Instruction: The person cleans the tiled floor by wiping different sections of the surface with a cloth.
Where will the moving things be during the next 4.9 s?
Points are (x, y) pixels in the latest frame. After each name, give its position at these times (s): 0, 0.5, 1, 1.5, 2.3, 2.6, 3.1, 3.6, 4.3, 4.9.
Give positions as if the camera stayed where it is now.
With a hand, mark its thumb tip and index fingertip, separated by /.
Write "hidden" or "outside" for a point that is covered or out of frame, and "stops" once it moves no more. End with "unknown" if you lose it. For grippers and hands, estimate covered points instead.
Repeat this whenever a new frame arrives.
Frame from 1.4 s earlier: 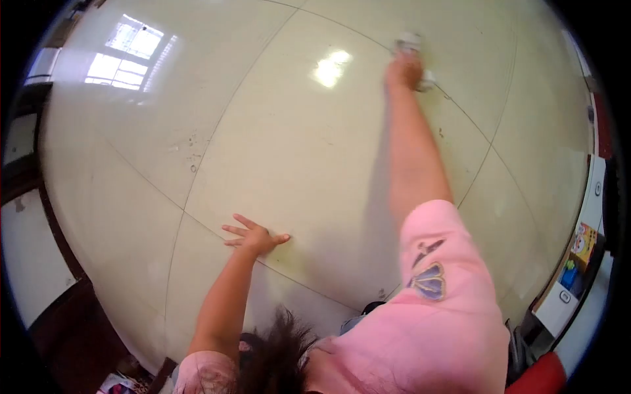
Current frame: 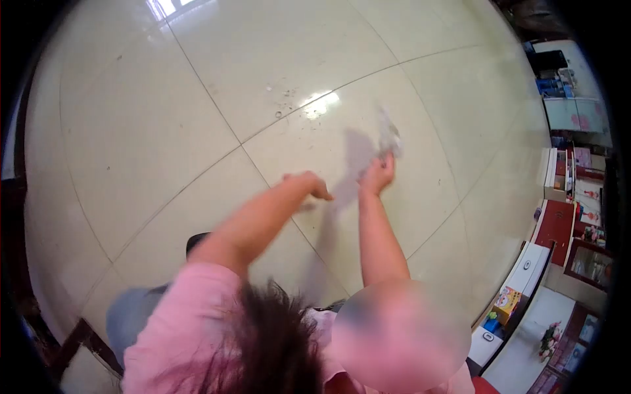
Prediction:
white cleaning cloth: (388, 138) (352, 196) (342, 185) (344, 175) (278, 105) (264, 187) (220, 35) (165, 138) (126, 242) (167, 133)
left hand: (325, 197)/(298, 176) (236, 122)/(229, 122) (186, 90)/(179, 74) (177, 94)/(169, 83) (178, 91)/(168, 80) (177, 91)/(168, 79) (177, 92)/(166, 80) (140, 187)/(128, 176) (161, 248)/(149, 249) (158, 249)/(143, 249)
right hand: (374, 160)/(384, 148) (337, 197)/(352, 194) (335, 193)/(357, 182) (326, 169)/(354, 164) (284, 117)/(273, 107) (277, 186)/(265, 188) (215, 52)/(212, 45) (179, 140)/(175, 139) (136, 227)/(130, 227) (176, 142)/(176, 133)

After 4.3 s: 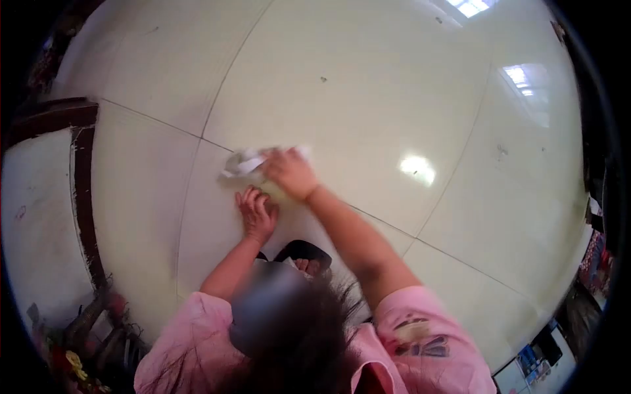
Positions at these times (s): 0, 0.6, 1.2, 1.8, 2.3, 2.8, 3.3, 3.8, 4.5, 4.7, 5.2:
white cleaning cloth: (252, 163) (407, 164) (325, 101) (176, 212) (395, 161) (142, 280) (121, 202) (269, 44) (166, 38) (279, 11) (142, 55)
left hand: (275, 206)/(265, 196) (275, 210)/(263, 194) (337, 145)/(339, 125) (201, 207)/(182, 205) (380, 174)/(391, 166) (146, 273)/(141, 278) (130, 176)/(124, 180) (275, 59)/(282, 52) (186, 41)/(176, 37) (280, 26)/(286, 18) (166, 49)/(154, 48)
right hand: (281, 170)/(274, 158) (404, 186)/(410, 175) (376, 192)/(374, 182) (376, 217)/(373, 209) (341, 222)/(338, 218) (259, 168)/(251, 150) (227, 111)/(232, 89) (224, 112)/(229, 90) (230, 112)/(238, 87) stops

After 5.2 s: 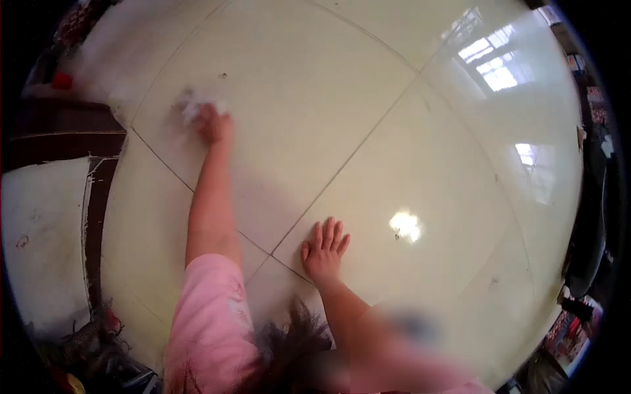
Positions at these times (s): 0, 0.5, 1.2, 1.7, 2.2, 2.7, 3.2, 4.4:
white cleaning cloth: (198, 108) (401, 181) (405, 181) (470, 283) (450, 285) (470, 329) (457, 315) (461, 343)
left hand: (231, 114)/(216, 105) (388, 210)/(402, 198) (397, 208)/(409, 197) (457, 287)/(461, 277) (443, 300)/(449, 292) (448, 344)/(455, 343) (438, 312)/(445, 303) (435, 300)/(443, 291)
right hand: (306, 244)/(320, 222) (308, 235)/(318, 219) (452, 329)/(451, 325) (461, 345)/(462, 343) (457, 343)/(460, 342) (451, 348)/(463, 342) (436, 331)/(439, 326) (461, 339)/(467, 342)

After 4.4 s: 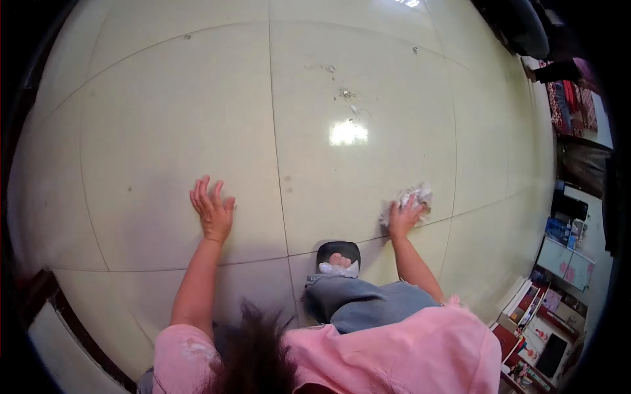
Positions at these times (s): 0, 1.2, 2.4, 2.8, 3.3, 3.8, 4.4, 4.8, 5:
white cleaning cloth: (409, 204) (283, 199) (312, 54) (306, 164) (451, 251) (384, 119) (463, 228) (465, 191) (454, 119)
left hand: (230, 198)/(219, 183) (233, 197)/(221, 180) (233, 201)/(214, 182) (269, 253)/(254, 234) (236, 234)/(214, 219) (281, 177)/(252, 151) (342, 152)/(317, 106) (350, 152)/(319, 103) (350, 152)/(318, 102)
right hand: (401, 199)/(419, 195) (299, 217)/(280, 219) (320, 82)/(309, 74) (320, 175)/(308, 169) (454, 247)/(458, 244) (378, 119)/(384, 116) (465, 227)/(469, 230) (462, 191)/(464, 191) (451, 122)/(452, 118)

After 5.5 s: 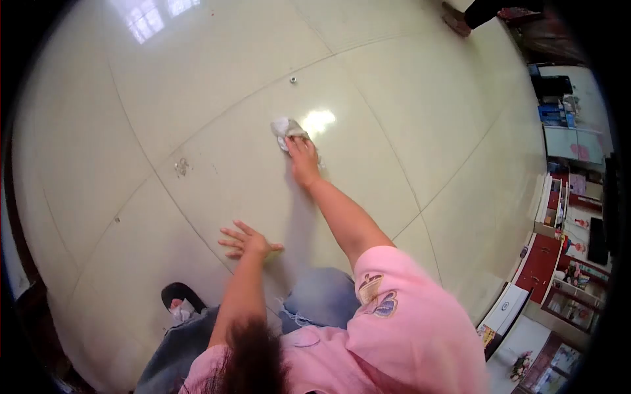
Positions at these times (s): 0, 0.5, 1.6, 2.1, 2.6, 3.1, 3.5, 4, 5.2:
white cleaning cloth: (291, 134) (307, 207) (424, 195) (318, 70) (327, 59) (202, 92) (241, 221) (173, 178) (130, 211)
right hand: (296, 158)/(286, 139) (325, 228)/(313, 211) (428, 189)/(430, 195) (314, 78)/(316, 66) (329, 69)/(328, 54) (217, 104)/(203, 90) (261, 223)/(247, 238) (189, 174)/(175, 184) (150, 211)/(142, 209)

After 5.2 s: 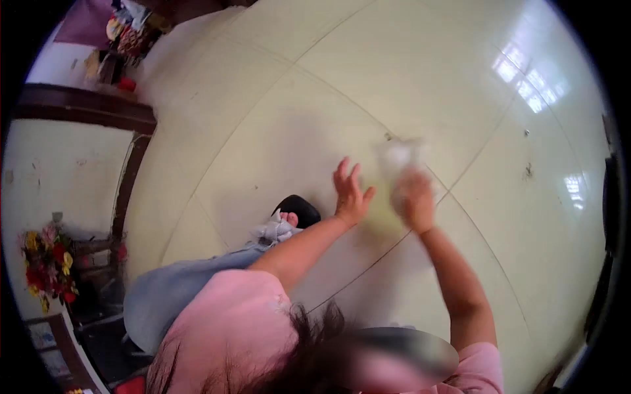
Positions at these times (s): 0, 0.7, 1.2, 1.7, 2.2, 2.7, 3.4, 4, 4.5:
white cleaning cloth: (401, 164) (416, 130) (380, 98) (313, 66) (180, 143) (201, 63) (222, 51) (287, 2) (426, 61)
left hand: (374, 187)/(357, 163) (279, 168)/(287, 149) (242, 122)/(216, 122) (237, 129)/(212, 131) (239, 131)/(212, 138) (241, 128)/(212, 135) (237, 131)/(213, 138) (240, 138)/(208, 138) (247, 154)/(217, 150)
right hand: (406, 194)/(406, 181) (406, 154)/(400, 136) (381, 120)/(375, 106) (310, 65)/(314, 59) (187, 145)/(180, 153) (206, 70)/(206, 66) (232, 54)/(228, 54) (288, 8)/(288, 2) (417, 56)/(428, 54)

